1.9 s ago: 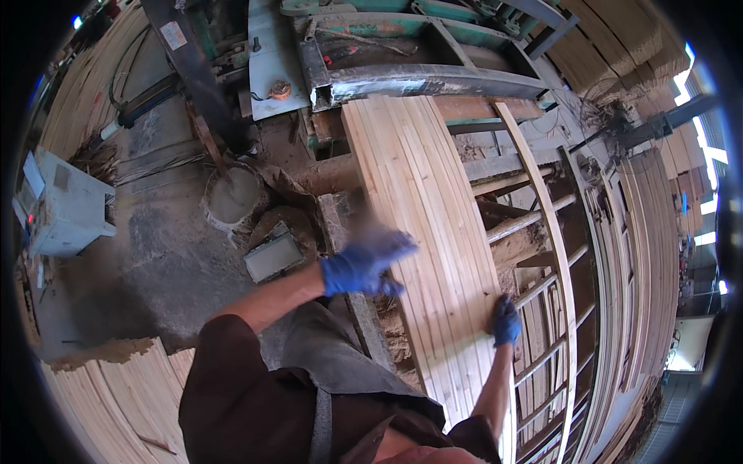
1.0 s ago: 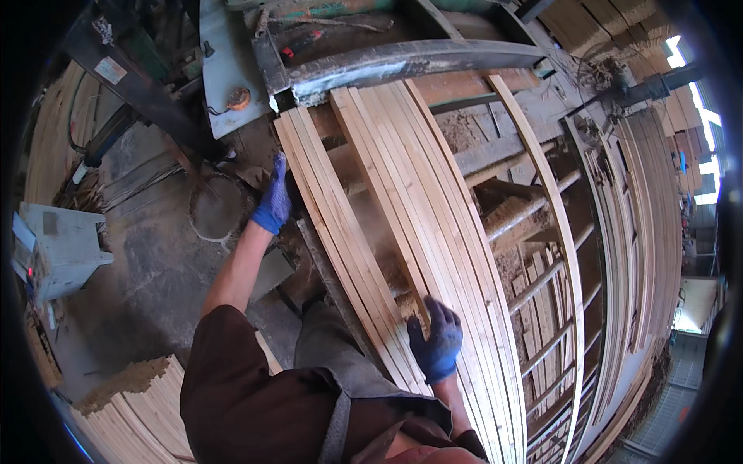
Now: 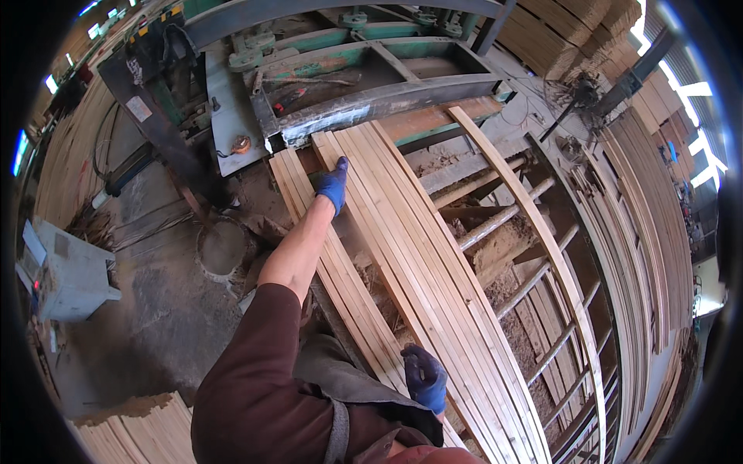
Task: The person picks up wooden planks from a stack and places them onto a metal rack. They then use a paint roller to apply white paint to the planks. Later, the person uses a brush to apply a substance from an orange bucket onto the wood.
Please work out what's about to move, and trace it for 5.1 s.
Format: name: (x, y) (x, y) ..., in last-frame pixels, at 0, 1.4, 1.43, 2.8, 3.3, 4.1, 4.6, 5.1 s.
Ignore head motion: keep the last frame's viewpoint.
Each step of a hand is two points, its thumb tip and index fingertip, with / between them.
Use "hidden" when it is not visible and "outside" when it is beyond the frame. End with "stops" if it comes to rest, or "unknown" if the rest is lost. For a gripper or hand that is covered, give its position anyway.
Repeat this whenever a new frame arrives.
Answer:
teal glue roller with hopper: (276, 305) (276, 305) (276, 305) (276, 305) (276, 305) (509, 422) (518, 425) (397, 157)
wide batch of wooden planks: (416, 267) (460, 435) (461, 433) (383, 291) (383, 291) (383, 291) (395, 338) (374, 273)
single wooden plank: hidden hidden hidden (403, 276) (403, 276) (403, 276) (471, 335) hidden
left hand: (356, 156)/(348, 167) (454, 299)/(464, 285) (460, 305)/(469, 291) (246, 408)/(251, 411) (237, 443)/(249, 446) (458, 351)/(456, 328) (482, 332)/(470, 315) (251, 253)/(256, 243)
right hand: (414, 357)/(414, 352) (501, 379)/(490, 392) (502, 378)/(492, 390) (506, 354)/(507, 342) (281, 336)/(285, 329) (499, 447)/(503, 440) (514, 445)/(514, 441) (401, 190)/(405, 186)

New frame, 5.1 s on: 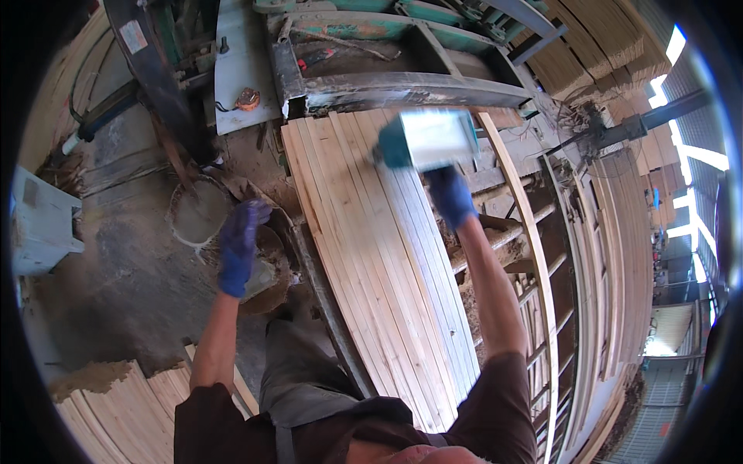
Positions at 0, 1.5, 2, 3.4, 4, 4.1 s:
teal glue roller with hopper: (427, 139) (429, 187) (406, 183) (379, 235) (341, 124) (341, 126)
left hand: (255, 210)/(262, 200) (322, 175)/(338, 173) (321, 177)/(338, 175) (267, 161)/(319, 156) (276, 158)/(319, 161) (272, 159)/(316, 157)
right hand: (431, 174)/(433, 170) (423, 203)/(420, 194) (411, 218)/(410, 213) (386, 273)/(388, 270) (341, 167)/(344, 180) (341, 183)/(342, 185)

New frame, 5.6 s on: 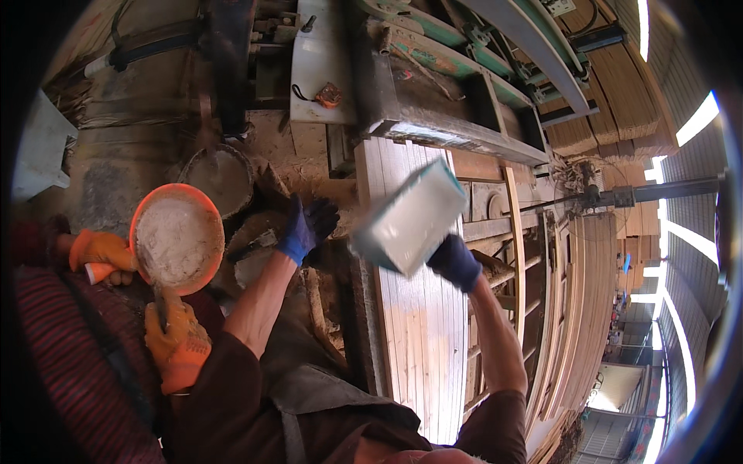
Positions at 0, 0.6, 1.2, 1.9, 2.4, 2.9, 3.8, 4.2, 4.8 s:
teal glue roller with hopper: (410, 218) (415, 300) outside (501, 305) outside outside outside outside outside
left hand: (295, 194)/(326, 200) (305, 240)/(326, 246) (344, 295)/(343, 283) (322, 419)/(324, 413) outside outside outside outside outside
right hand: (426, 257)/(421, 246) (411, 330)/(409, 326) outside (484, 321)/(480, 320) outside outside outside outside outside

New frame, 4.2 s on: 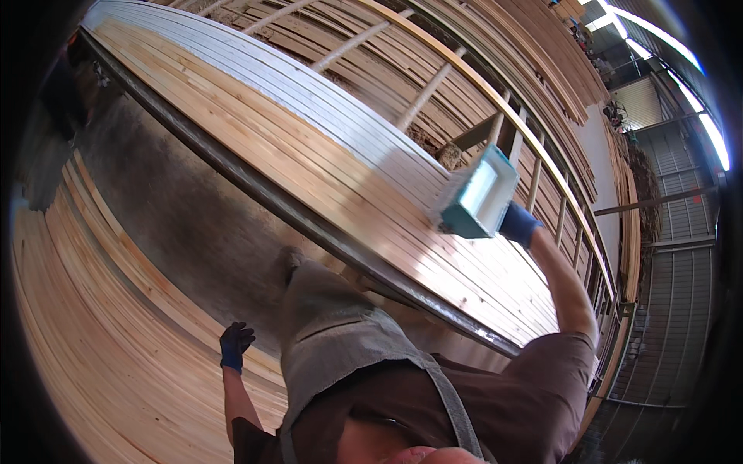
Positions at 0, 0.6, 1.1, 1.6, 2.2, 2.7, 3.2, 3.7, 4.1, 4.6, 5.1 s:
teal glue roller with hopper: (479, 195) (523, 242) (575, 311) (573, 322) (591, 346) (590, 356) (596, 361) (596, 364) (599, 371) (596, 359) (598, 362)
left hand: (234, 321)/(243, 323) (338, 397)/(343, 393) (424, 400)/(426, 396) (460, 418)/(457, 415) (496, 417)/(496, 415) (516, 417)/(515, 416) (520, 415)/(517, 414) (533, 414)/(531, 412) (534, 415)/(533, 415) (534, 409)/(530, 407) (528, 420)/(527, 421)
right hand: (482, 216)/(478, 203) (524, 260)/(520, 253) (574, 322)/(573, 314) (572, 334)/(570, 329) (589, 353)/(588, 349) (589, 361)/(587, 356) (595, 367)/(595, 363) (594, 370)/(594, 367) (598, 376)/(598, 374) (595, 365)/(595, 362) (596, 368)/(597, 365)

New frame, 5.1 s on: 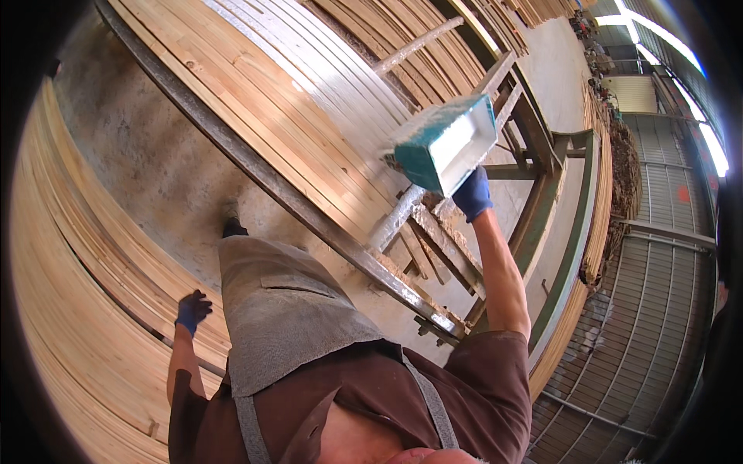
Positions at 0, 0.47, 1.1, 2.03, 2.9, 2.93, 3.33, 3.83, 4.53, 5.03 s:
teal glue roller with hopper: (446, 145) (431, 130) (326, 31) (444, 196) outside (157, 13) (400, 230) (388, 180) (323, 84) outside
left hand: (197, 287)/(204, 294) (201, 295)/(208, 300) (203, 175)/(194, 156) (283, 170)/(277, 136) (196, 201)/(202, 207) (195, 199)/(203, 205) (202, 188)/(210, 192) (202, 214)/(208, 221) (167, 186)/(173, 189) (104, 145)/(109, 147)
right hand: (449, 175)/(451, 167) (430, 156)/(428, 141) (332, 51)/(331, 44) (439, 229)/(442, 212) (193, 7)/(202, 8) (194, 20)/(204, 21) (423, 231)/(410, 220) (403, 222)/(403, 215) (331, 127)/(331, 120) outside

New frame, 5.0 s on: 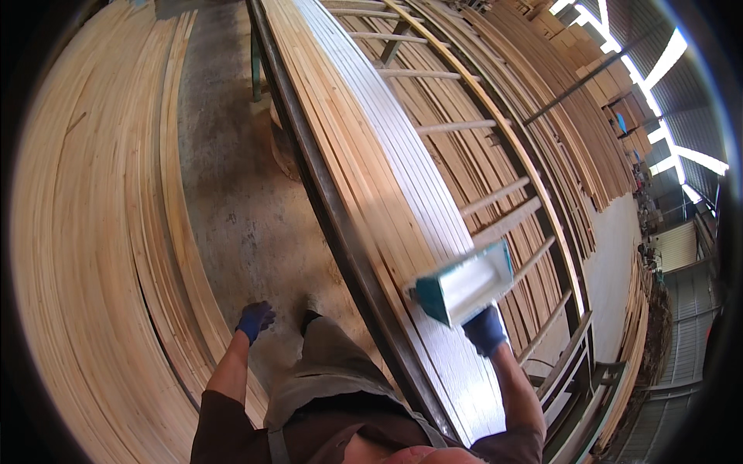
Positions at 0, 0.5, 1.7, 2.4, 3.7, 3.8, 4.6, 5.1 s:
teal glue roller with hopper: (463, 284) (321, 31) (396, 324) (336, 82) (320, 86) (312, 57) (288, 8) outside
left hand: (264, 306)/(268, 311) (193, 264)/(201, 271) (217, 172)/(218, 180) (183, 156)/(184, 164) (167, 138)/(167, 147) (167, 132)/(167, 141) (168, 79)/(168, 85) (170, 59)/(171, 63)
right hand: (462, 309)/(461, 305) (320, 43)/(325, 51) (411, 341)/(408, 328) (329, 92)/(332, 97) (305, 94)/(314, 95) (298, 66)/(305, 66) (277, 11)/(283, 12) outside

